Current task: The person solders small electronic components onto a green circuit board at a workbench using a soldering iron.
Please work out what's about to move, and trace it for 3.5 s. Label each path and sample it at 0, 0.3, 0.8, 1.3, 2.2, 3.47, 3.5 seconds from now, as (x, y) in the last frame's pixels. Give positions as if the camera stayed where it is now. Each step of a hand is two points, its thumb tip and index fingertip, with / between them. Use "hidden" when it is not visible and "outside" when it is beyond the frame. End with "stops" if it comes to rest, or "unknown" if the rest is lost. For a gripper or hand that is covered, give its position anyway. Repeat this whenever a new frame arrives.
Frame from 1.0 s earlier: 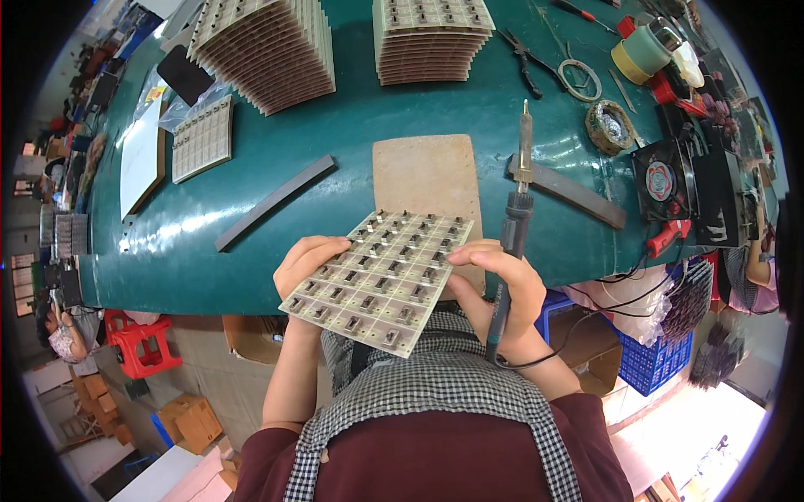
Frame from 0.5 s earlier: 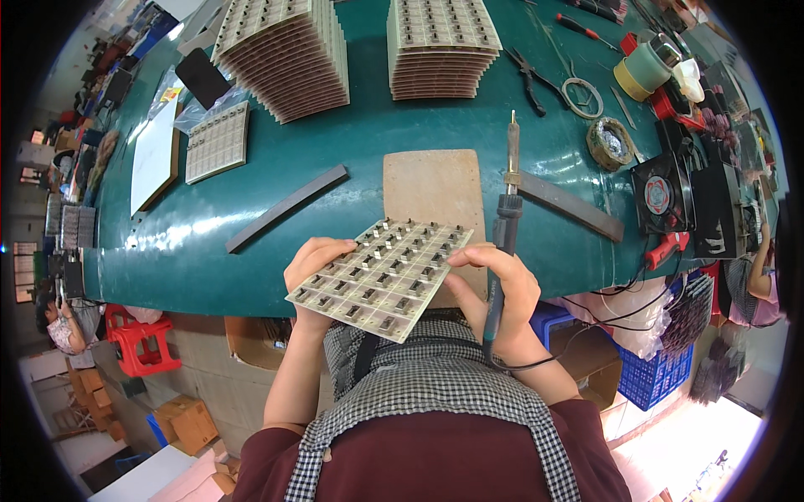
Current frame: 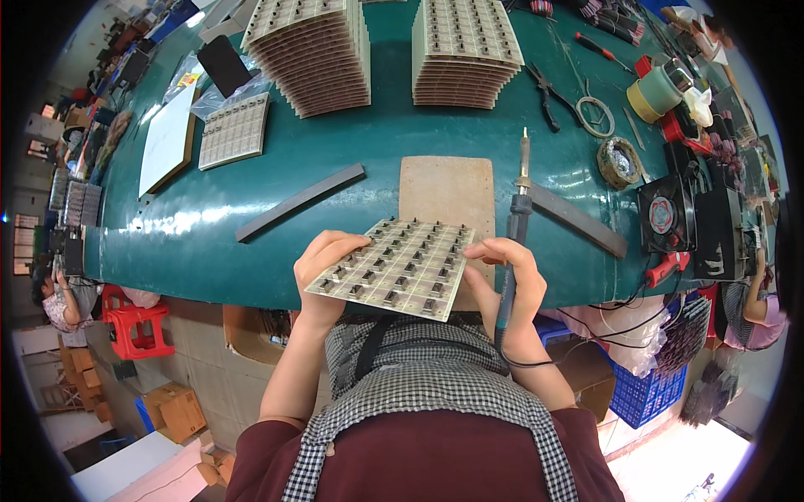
circuit board panel with small components: (397, 265) (400, 262) (397, 262) (414, 261) (406, 275) (443, 241) (445, 241)
grey and blue soldering iron: (516, 235) (517, 232) (517, 231) (521, 231) (536, 239) (537, 228) (535, 226)
left hand: (364, 259)/(363, 240) (362, 257)/(363, 238) (364, 256)/(362, 238) (371, 264)/(369, 240) (373, 268)/(368, 243) (394, 259)/(395, 232) (397, 258)/(396, 229)
right hand: (463, 269)/(485, 240) (465, 263)/(487, 232) (467, 262)/(488, 230) (476, 255)/(498, 227) (475, 278)/(504, 253) (496, 249)/(518, 227) (495, 247)/(515, 226)

